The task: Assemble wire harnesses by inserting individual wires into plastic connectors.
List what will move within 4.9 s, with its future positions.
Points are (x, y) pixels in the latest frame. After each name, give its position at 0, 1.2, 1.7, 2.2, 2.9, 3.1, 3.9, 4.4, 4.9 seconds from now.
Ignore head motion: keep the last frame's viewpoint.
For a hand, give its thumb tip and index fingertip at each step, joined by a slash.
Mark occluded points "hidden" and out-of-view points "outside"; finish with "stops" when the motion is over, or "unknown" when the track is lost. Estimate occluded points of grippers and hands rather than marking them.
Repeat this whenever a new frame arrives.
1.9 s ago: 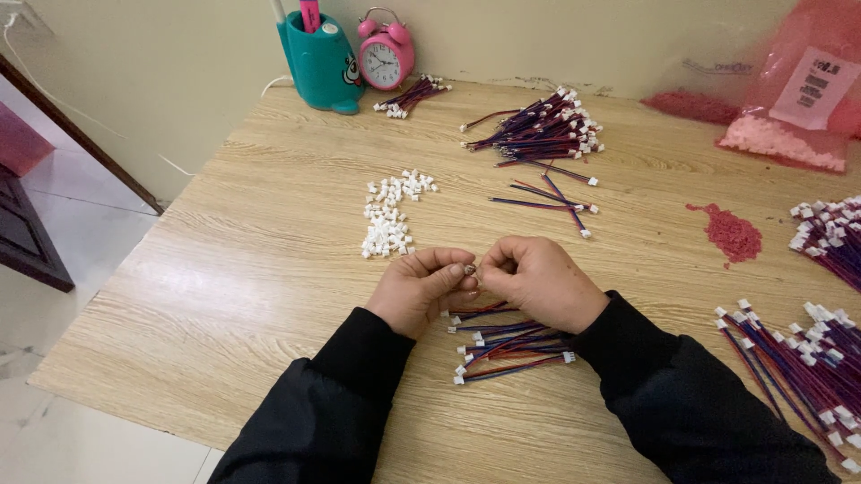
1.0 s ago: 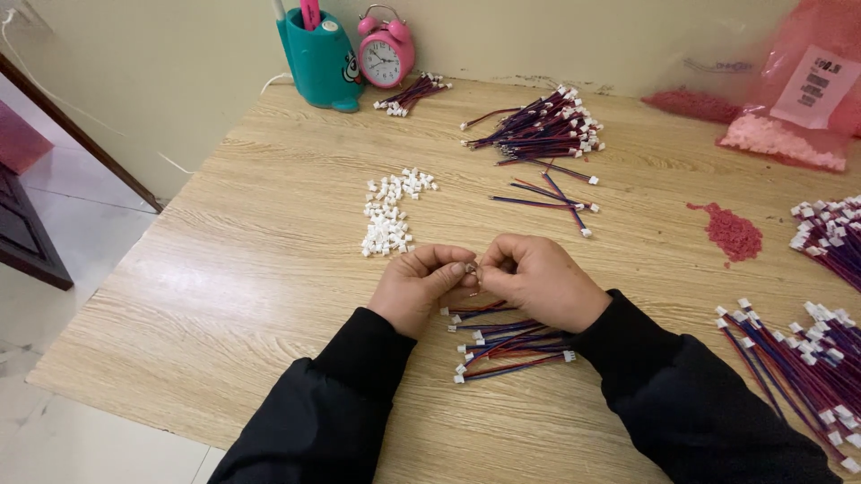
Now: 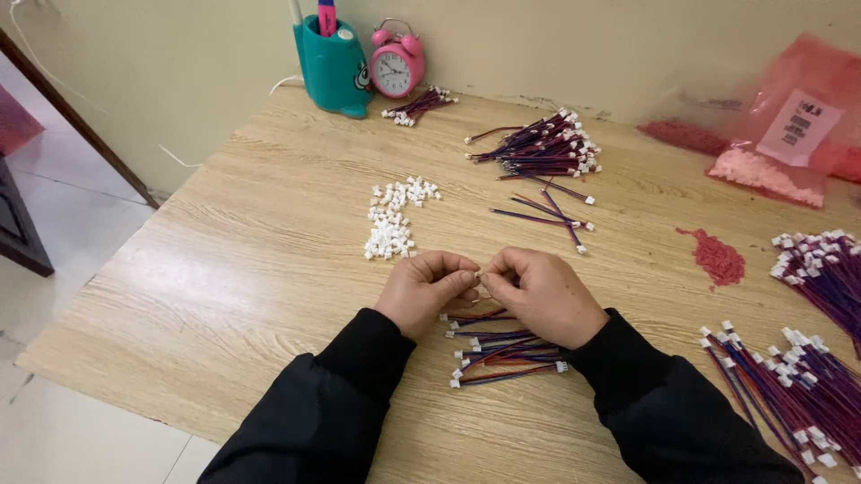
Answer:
red and blue wire pair with white plug: (484, 281) (480, 283) (471, 267) (471, 267) (474, 265) (474, 267) (502, 312) stops
small white plastic connector: (476, 274) (474, 276) (459, 261) (459, 262) (462, 264) (463, 265) (451, 317) stops
red and blue wire pair with white plug: (533, 218) (533, 218) (533, 218) (533, 218) (533, 218) (533, 218) (533, 218) (539, 217) (549, 205)
left hand: (472, 275)/(475, 269) (470, 278)/(473, 270) (455, 262)/(457, 254) (454, 261)/(459, 254) (456, 262)/(461, 255) (457, 263)/(464, 256) (464, 281)/(469, 276) (466, 281)/(473, 275) (478, 242)/(484, 218)
right hand: (485, 279)/(486, 281) (483, 277)/(481, 279) (475, 266)/(470, 259) (471, 271)/(467, 271) (479, 267)/(486, 270) (475, 269)/(481, 273) (582, 230)/(583, 223) (566, 227)/(565, 221) (545, 228)/(543, 224)

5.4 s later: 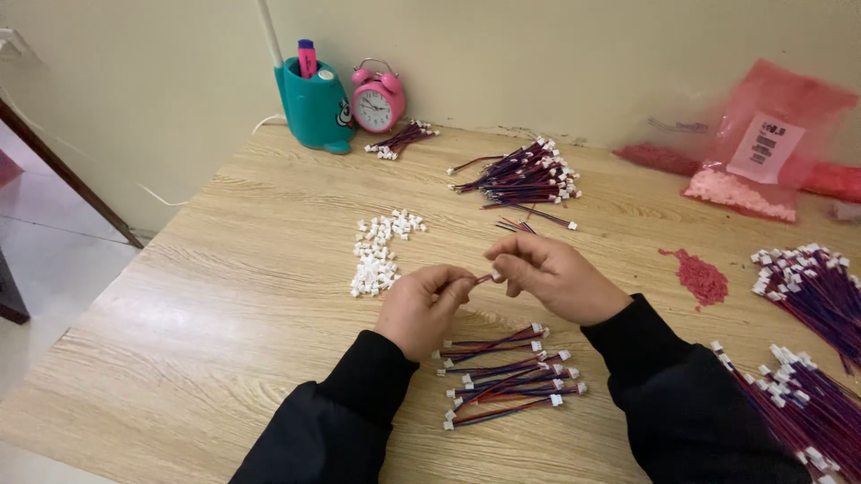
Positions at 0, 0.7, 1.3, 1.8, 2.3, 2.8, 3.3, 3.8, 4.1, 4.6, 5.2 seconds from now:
left hand: (469, 283)/(475, 281) (452, 277)/(457, 277) (456, 290)/(458, 288) (461, 292)/(462, 290) (451, 283)/(450, 282) (454, 281)/(452, 283) (450, 278)/(452, 280) (451, 278)/(455, 279) (449, 272)/(454, 269) (460, 283)/(462, 287) (460, 280)/(461, 288)
right hand: (498, 259)/(489, 260) (506, 266)/(506, 273) (473, 283)/(473, 273) (475, 294)/(476, 297) (485, 285)/(484, 284) (484, 286)/(482, 287) (479, 277)/(476, 274) (471, 281)/(467, 276) (477, 279)/(474, 278) (478, 276)/(475, 277) (475, 290)/(474, 293)

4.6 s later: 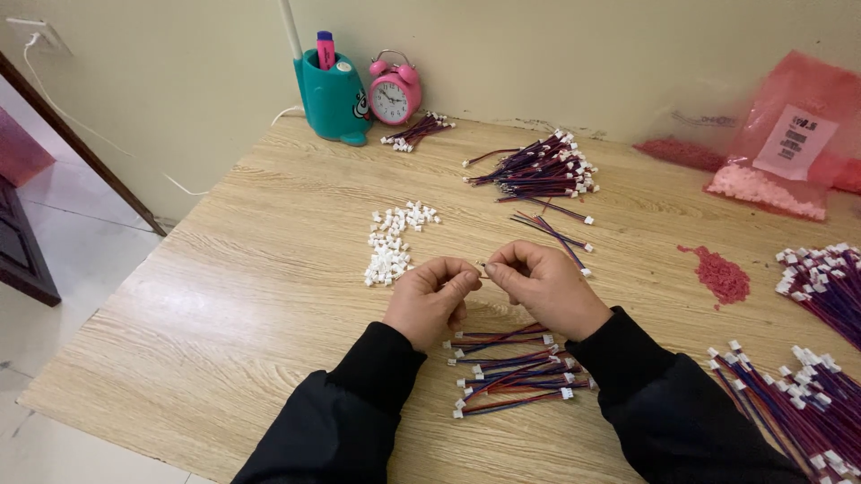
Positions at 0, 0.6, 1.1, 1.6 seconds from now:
left hand: (473, 275)/(475, 279) (473, 273)/(474, 281) (382, 235)/(383, 230) (412, 282)/(411, 275)
right hand: (491, 269)/(488, 270) (488, 282)/(486, 285) stops

